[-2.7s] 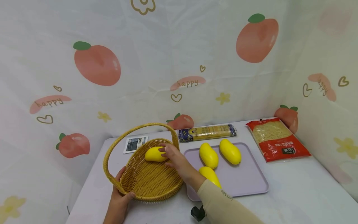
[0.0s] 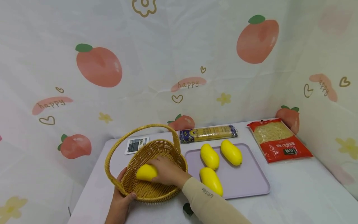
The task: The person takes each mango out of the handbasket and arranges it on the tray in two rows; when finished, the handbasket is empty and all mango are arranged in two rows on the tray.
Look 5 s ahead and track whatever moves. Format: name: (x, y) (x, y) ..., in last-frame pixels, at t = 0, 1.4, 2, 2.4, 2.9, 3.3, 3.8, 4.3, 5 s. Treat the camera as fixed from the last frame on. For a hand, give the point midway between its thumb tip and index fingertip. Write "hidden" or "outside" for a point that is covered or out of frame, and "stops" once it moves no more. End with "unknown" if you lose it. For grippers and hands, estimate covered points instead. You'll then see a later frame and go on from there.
yellow mango: (148, 173) (164, 172) (185, 175) (207, 172) (232, 166) (238, 171) (239, 177) (238, 177) (235, 179)
right hand: (146, 173) (162, 172) (184, 175) (206, 171) (232, 166) (237, 172) (239, 176) (240, 177) (242, 181)

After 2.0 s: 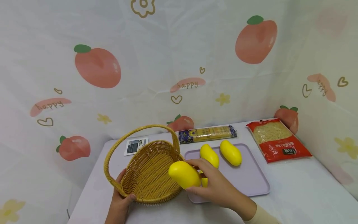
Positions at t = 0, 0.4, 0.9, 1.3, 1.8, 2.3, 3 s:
yellow mango: (185, 175) (207, 172) (232, 167) (237, 171) (239, 177) (238, 177) (234, 179)
right hand: (183, 176) (206, 172) (232, 167) (237, 172) (238, 177) (240, 177) (242, 181)

